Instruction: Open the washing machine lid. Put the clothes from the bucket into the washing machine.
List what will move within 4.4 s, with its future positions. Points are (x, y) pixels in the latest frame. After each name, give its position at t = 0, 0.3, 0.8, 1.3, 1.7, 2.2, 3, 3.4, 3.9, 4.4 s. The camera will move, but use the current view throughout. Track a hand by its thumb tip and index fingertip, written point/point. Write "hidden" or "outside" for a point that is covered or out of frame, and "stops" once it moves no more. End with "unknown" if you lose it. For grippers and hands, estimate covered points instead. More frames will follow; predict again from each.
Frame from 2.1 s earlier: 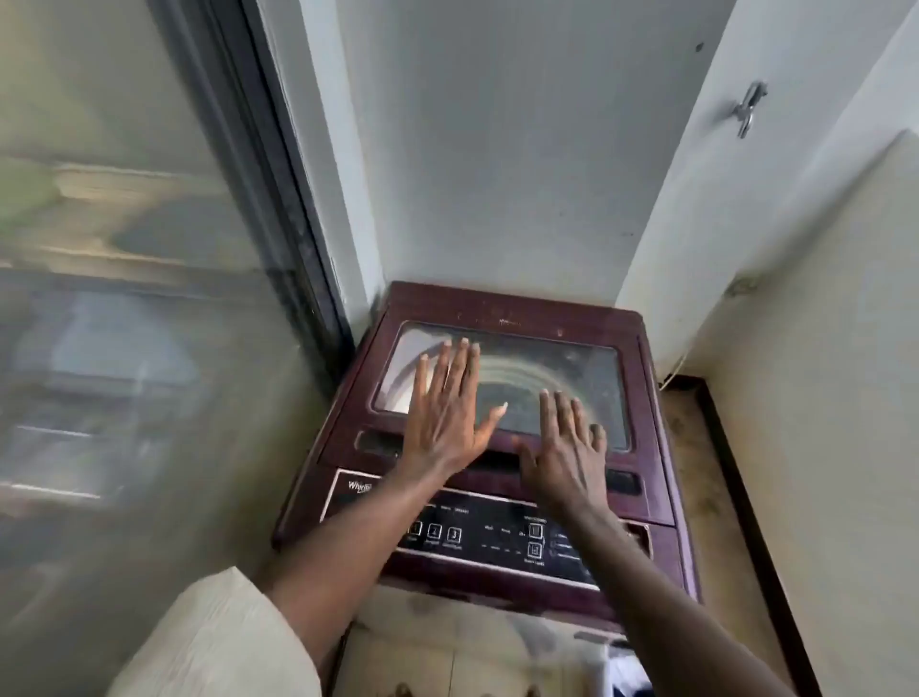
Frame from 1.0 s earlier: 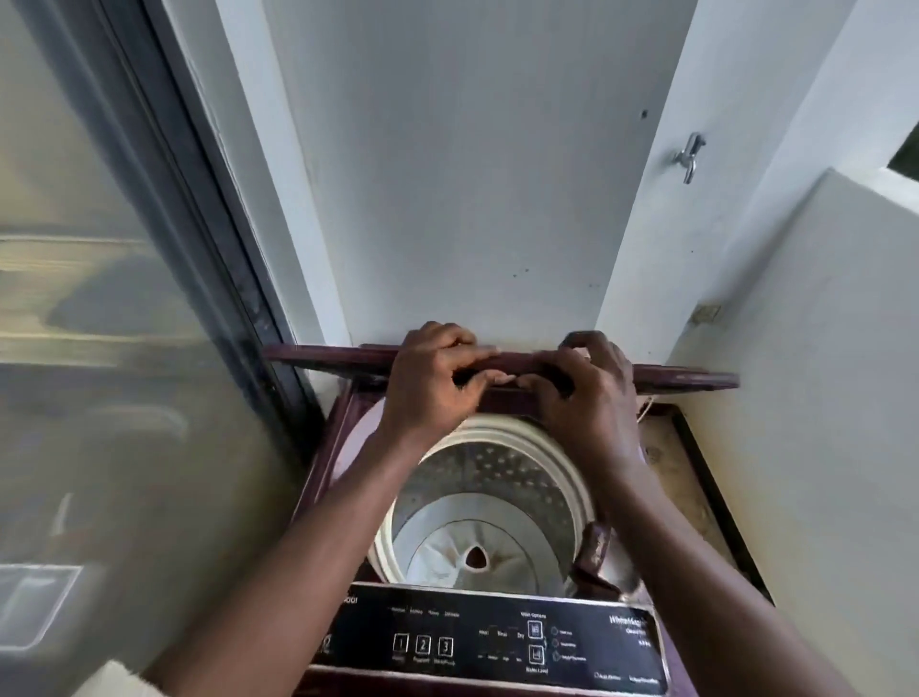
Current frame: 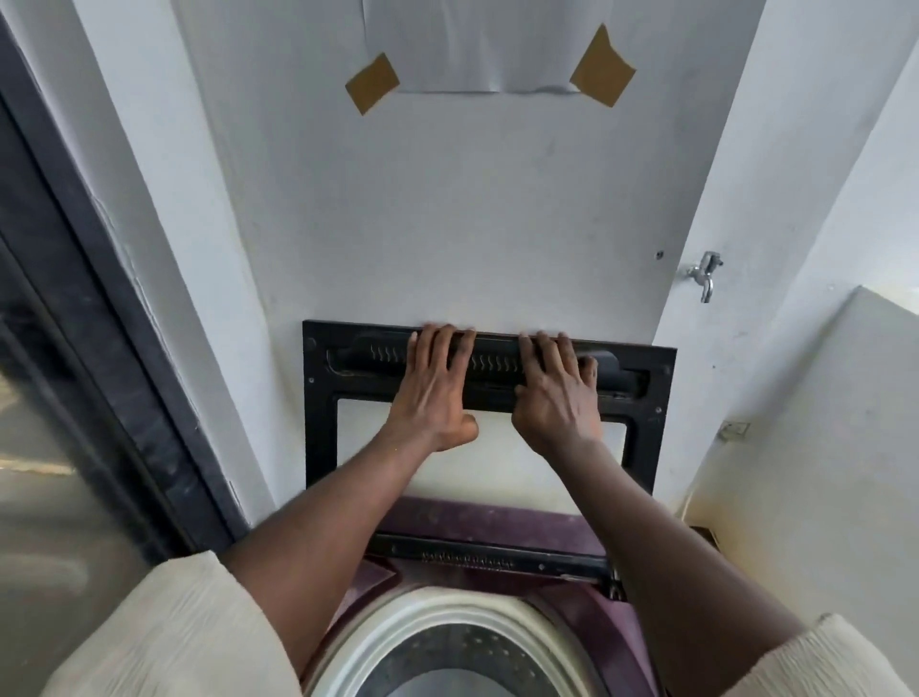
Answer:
maroon washing machine lid with glass window: (484, 453) (486, 418) stops
bundle of black and white clothes: outside outside outside outside outside outside outside outside (542, 609) outside
left hand: (465, 416)/(467, 330) (450, 446)/(437, 359) outside/(492, 670) outside outside outside outside outside outside outside
right hand: (522, 389)/(529, 334) (503, 411)/(538, 366) outside outside outside outside outside outside outside outside

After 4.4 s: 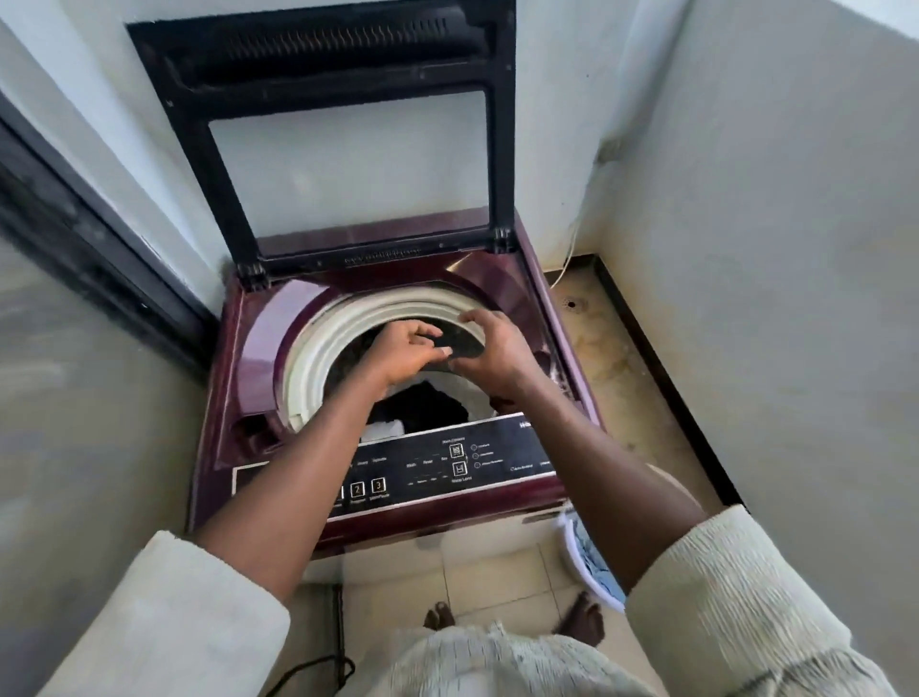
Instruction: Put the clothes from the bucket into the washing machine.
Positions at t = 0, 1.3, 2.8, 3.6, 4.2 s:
light blue garment: (596, 560) (568, 563) (519, 298) (394, 416) (394, 416)
left hand: (452, 351)/(443, 336) (619, 520)/(612, 510) (576, 261)/(540, 222) (608, 340)/(607, 318) (667, 526)/(659, 525)
right hand: (447, 363)/(460, 322) (615, 536)/(619, 524) (575, 317)/(568, 257) (593, 359)/(593, 341) (675, 525)/(682, 510)

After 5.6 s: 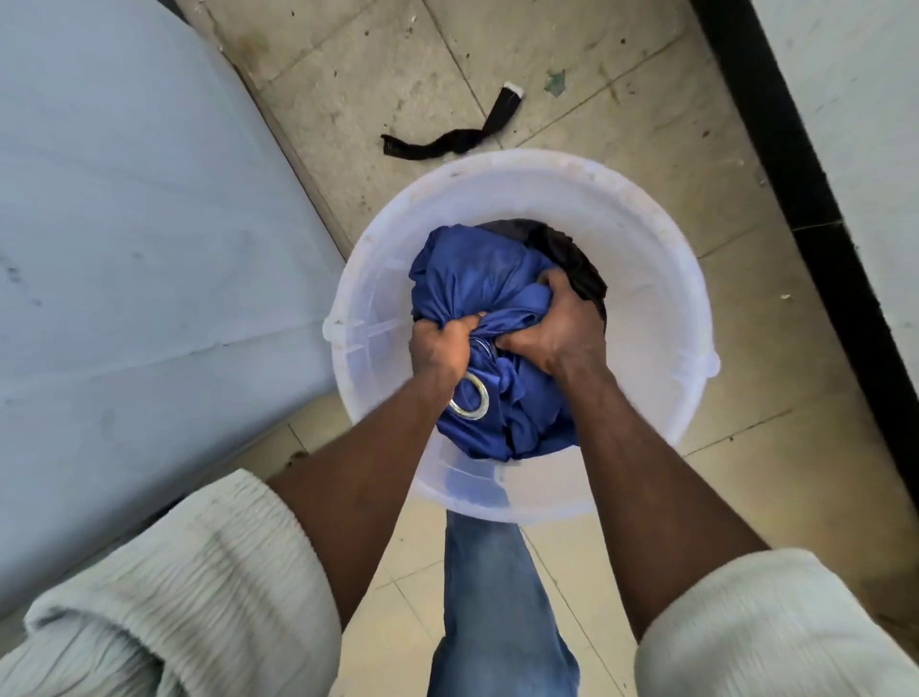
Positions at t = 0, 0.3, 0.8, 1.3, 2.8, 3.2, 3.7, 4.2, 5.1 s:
dark blue curtain with metal rings: (495, 342) (544, 390) hidden hidden hidden hidden hidden hidden hidden
dark brown garment: (557, 251) (557, 251) (557, 251) (557, 251) (509, 315) (505, 324) (499, 333) (562, 312) hidden
left hand: (481, 312)/(465, 319) (516, 300)/(481, 322) unknown
right hand: (496, 332)/(536, 286) (565, 391)/(679, 231) unknown

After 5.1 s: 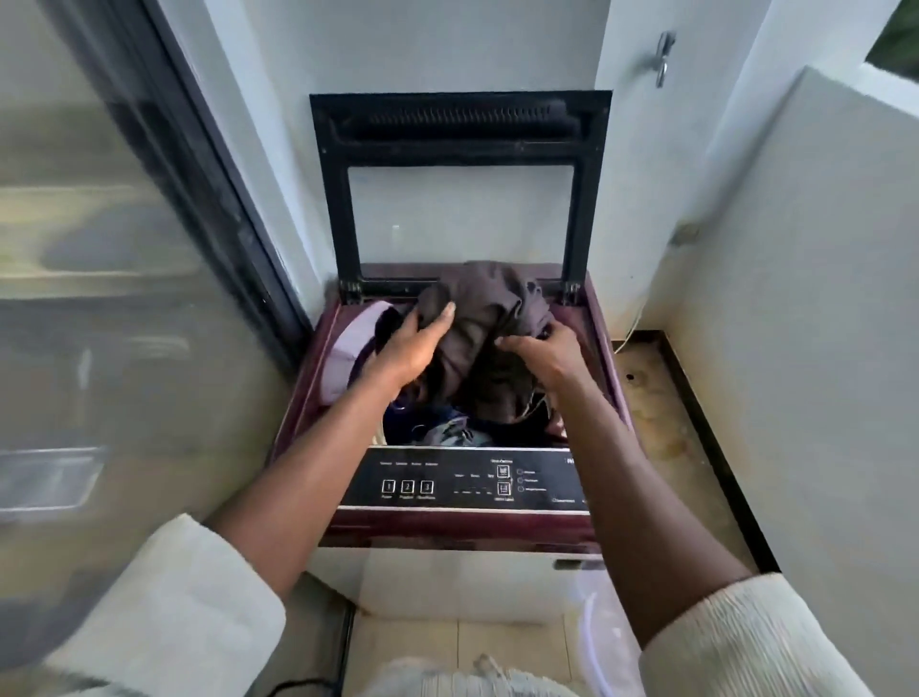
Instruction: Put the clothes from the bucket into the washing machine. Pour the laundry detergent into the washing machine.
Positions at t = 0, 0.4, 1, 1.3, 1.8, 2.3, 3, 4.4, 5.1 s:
dark brown garment: (484, 342) (483, 412) stops
left hand: (456, 306)/(447, 305) (429, 365)/(438, 386) (525, 329)/(529, 354) (780, 321)/(776, 329) outside outside outside outside outside
right hand: (494, 339)/(514, 324) (497, 379)/(511, 365) (541, 366)/(551, 357) (777, 329)/(777, 317) outside outside outside outside outside

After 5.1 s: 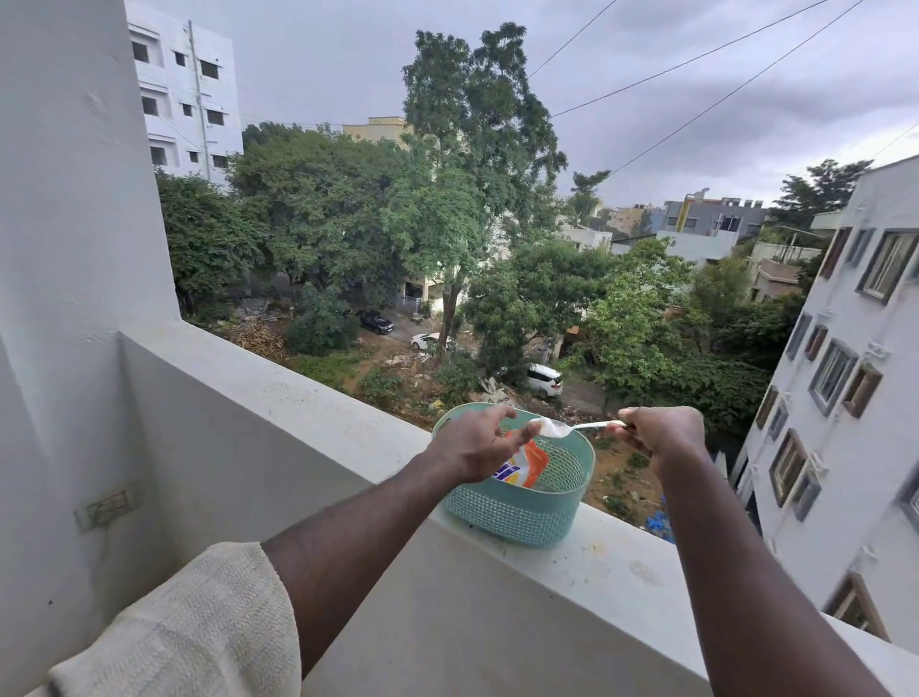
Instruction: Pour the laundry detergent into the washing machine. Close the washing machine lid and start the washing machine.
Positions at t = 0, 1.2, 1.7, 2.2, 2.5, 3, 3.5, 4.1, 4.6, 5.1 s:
metal spoon: (577, 427) hidden hidden hidden hidden outside (571, 411) (535, 444) hidden hidden
right hand: (618, 417)/(622, 423) outside outside unknown

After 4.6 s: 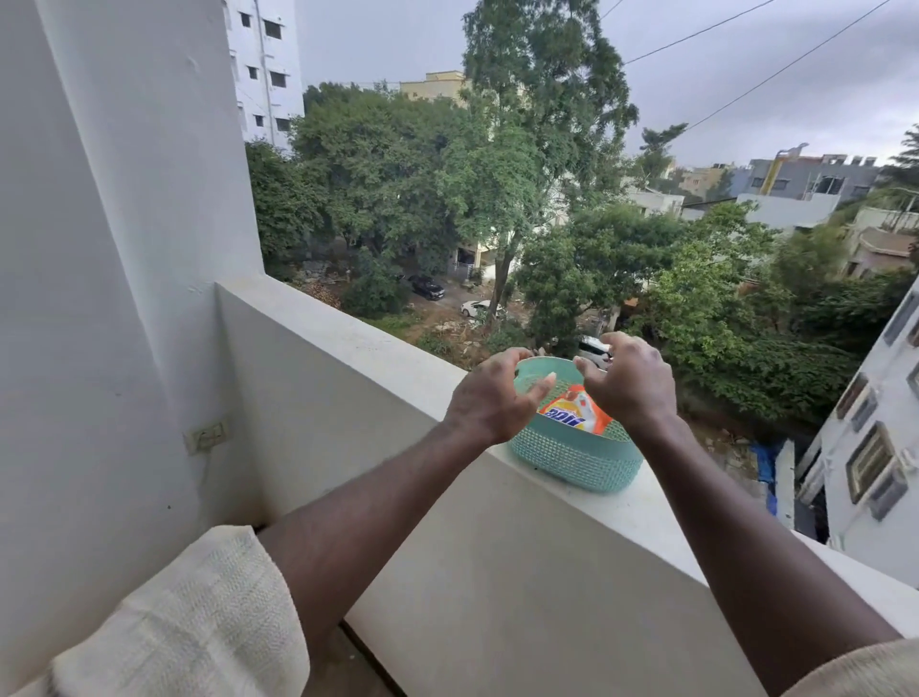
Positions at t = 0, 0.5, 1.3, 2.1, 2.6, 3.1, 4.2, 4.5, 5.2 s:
left hand: (552, 378)/(528, 355) (136, 455)/(104, 399) unknown
right hand: (580, 360)/(603, 344) (227, 444)/(262, 393) unknown

